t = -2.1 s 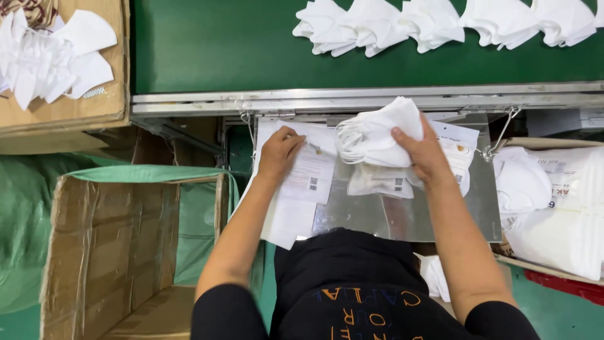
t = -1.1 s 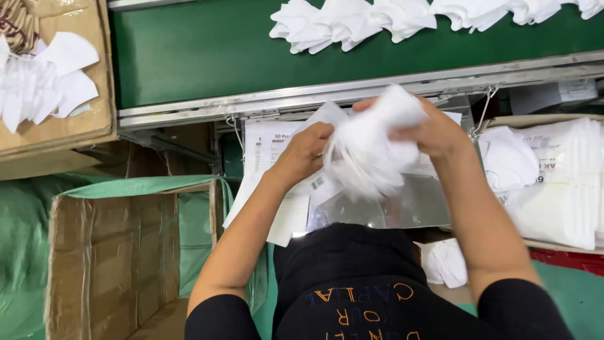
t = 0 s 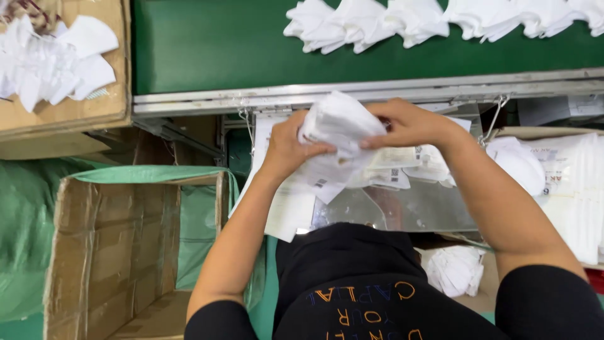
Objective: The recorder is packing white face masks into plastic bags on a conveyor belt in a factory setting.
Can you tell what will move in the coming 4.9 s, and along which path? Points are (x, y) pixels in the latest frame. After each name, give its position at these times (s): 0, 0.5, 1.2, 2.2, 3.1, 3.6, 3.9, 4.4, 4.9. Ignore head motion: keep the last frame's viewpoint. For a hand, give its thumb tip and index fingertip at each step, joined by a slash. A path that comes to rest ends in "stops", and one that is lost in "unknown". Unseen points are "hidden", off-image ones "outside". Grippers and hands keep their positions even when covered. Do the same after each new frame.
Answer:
printed plastic mask bag: (330, 162) (351, 190) (337, 185) (351, 143) (387, 149) stops
stack of white masks: (361, 22) (361, 22) (361, 22) (361, 22) (361, 22) (267, 39) (259, 37) (314, 25) (318, 46)
left hand: (335, 153)/(321, 119) (365, 182)/(349, 160) (328, 158)/(324, 158) (320, 120)/(317, 121) (247, 59)/(242, 59) (243, 44)/(221, 39) (248, 52)/(223, 40) (318, 51)/outside (319, 65)/(307, 23)
right hand: (361, 145)/(346, 116) (377, 181)/(369, 180) (331, 172)/(338, 163) (419, 162)/(398, 134) (385, 48)/(387, 33) (329, 18)/(334, 11) (285, 42)/(286, 18) (317, 52)/outside (315, 52)/(317, 12)

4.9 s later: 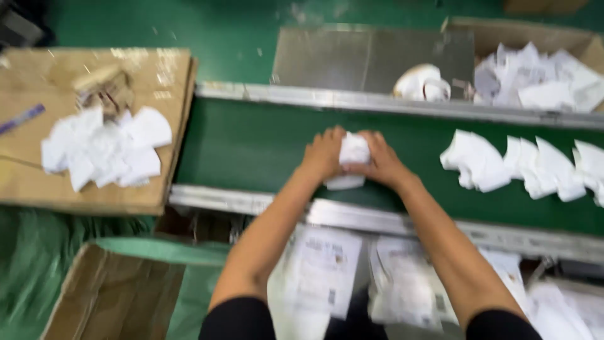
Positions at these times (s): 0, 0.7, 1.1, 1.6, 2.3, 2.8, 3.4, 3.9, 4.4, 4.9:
stack of white masks: (351, 156) (358, 139) (341, 158) (353, 168) (336, 165) (369, 205) (352, 238) (398, 245) (375, 208) (372, 246)
printed plastic mask bag: (323, 272) (323, 272) (323, 272) (323, 272) (323, 272) (317, 268) (349, 304) (355, 291) (355, 262) (377, 301)
left hand: (348, 171)/(344, 134) (293, 156)/(289, 148) (342, 180)/(338, 129) (349, 187)/(347, 140) (331, 182)/(327, 146) (318, 242)/(317, 237) (330, 275)/(337, 269) (356, 280)/(367, 277) (372, 273)/(376, 269) (362, 288)/(354, 256)
right hand: (347, 162)/(355, 128) (355, 135)/(355, 122) (336, 167)/(342, 146) (344, 175)/(352, 149) (326, 183)/(333, 150) (383, 209)/(382, 192) (367, 264)/(368, 228) (411, 267)/(397, 232) (383, 250)/(387, 214) (393, 286)/(379, 261)

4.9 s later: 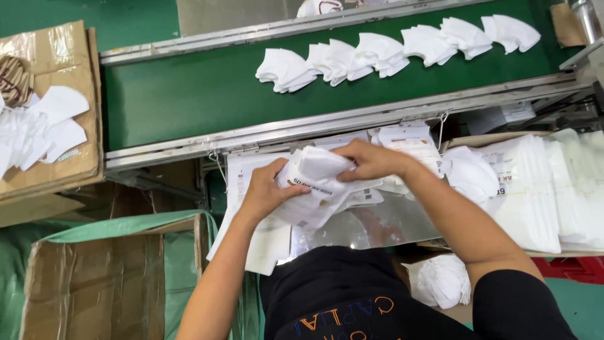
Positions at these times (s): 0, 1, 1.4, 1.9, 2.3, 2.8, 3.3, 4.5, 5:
printed plastic mask bag: (316, 192) (330, 204) (327, 214) (353, 172) (351, 162) hidden hidden hidden hidden
pile of filled mask bags: (396, 161) (396, 161) (396, 161) (378, 171) (379, 163) (171, 233) (167, 306) stops
stack of white masks: (338, 61) (338, 61) (338, 61) (338, 61) (338, 61) (338, 61) (338, 61) (211, 68) (243, 130)
left hand: (308, 192)/(297, 170) (315, 188)/(314, 181) (318, 184)/(315, 181) (333, 167)/(307, 157) (344, 162)/(328, 159) (117, 312)/(121, 293) (142, 205)/(126, 197) (239, 85)/(246, 88) (286, 130)/(263, 101)
right hand: (337, 185)/(322, 169) (334, 189)/(324, 185) (325, 196)/(324, 188) (432, 157)/(428, 162) (415, 162)/(423, 148) (227, 212)/(235, 172) (358, 85)/(366, 61) (263, 131)/(259, 85) (275, 128)/(268, 100)

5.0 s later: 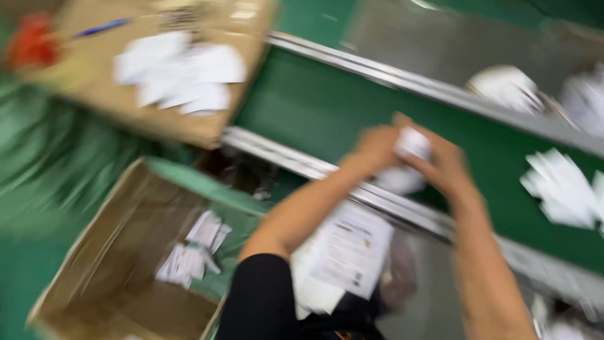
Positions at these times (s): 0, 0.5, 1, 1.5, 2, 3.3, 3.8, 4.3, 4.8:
stack of white masks: (408, 156) (419, 194) (430, 235) (418, 233) (434, 224) (450, 180) (441, 204) (413, 236) hidden
printed plastic mask bag: (352, 248) (352, 248) (352, 248) (352, 248) (396, 239) (405, 183) (396, 233) (383, 248) (400, 236)
left hand: (408, 163)/(405, 124) (398, 176)/(388, 158) (408, 245)/(431, 211) (395, 213)/(405, 189) (389, 214)/(398, 213) (424, 221)/(429, 217) (427, 228)/(419, 194) (412, 249)/(410, 223) (423, 226)/(421, 216)

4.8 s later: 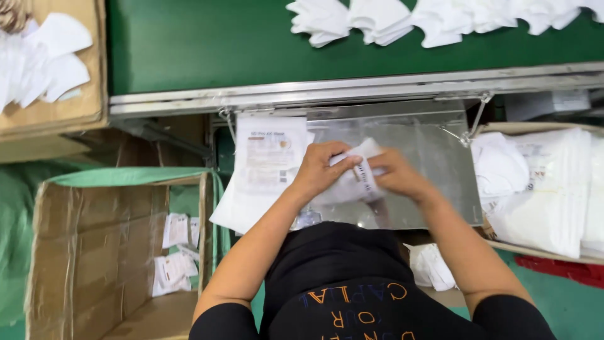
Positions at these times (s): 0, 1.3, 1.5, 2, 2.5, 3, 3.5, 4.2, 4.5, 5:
printed plastic mask bag: (349, 178) (389, 171) stops
stack of white masks: (377, 19) (377, 19) (327, 7) outside outside outside outside outside outside outside
left hand: (356, 161)/(352, 152) (306, 14)/(296, 12) (310, 32)/(283, 28) (303, 22)/(305, 36) (296, 46)/(290, 41) (321, 49)/(307, 41) (317, 51)/(306, 41) (305, 32)/(304, 46) (328, 38)/(316, 1) (336, 51)/outside
right hand: (366, 176)/(357, 167) (361, 59)/(380, 23) (366, 42)/(369, 32) (313, 68)/(325, 30) (364, 39)/(382, 9) (343, 62)/(352, 42) (390, 34)/(412, 10) (336, 53)/(342, 35) (347, 46)/outside (327, 41)/outside

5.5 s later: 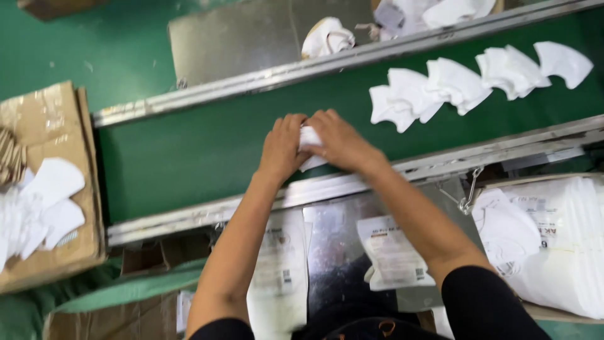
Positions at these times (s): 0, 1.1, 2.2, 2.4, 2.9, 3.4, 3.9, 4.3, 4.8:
stack of white masks: (310, 144) (354, 271) (346, 267) (353, 239) (339, 243) (377, 241) (342, 218) (351, 235) (350, 267)
printed plastic mask bag: (281, 252) (281, 252) (281, 252) (282, 255) (325, 304) (327, 276) (341, 282) (344, 288) (347, 290)
left hand: (306, 155)/(303, 119) (342, 288)/(341, 247) (339, 278)/(335, 249) (282, 238)/(275, 227) (336, 281)/(336, 274) (335, 271)/(328, 263) (352, 279)/(354, 272) (351, 271)/(335, 252) (353, 288)/(334, 260)
right hand: (303, 154)/(305, 122) (347, 280)/(350, 245) (342, 275)/(341, 249) (363, 242)/(361, 222) (344, 260)/(343, 226) (377, 258)/(377, 232) (354, 238)/(343, 213) (367, 263)/(345, 233) (373, 289)/(358, 273)

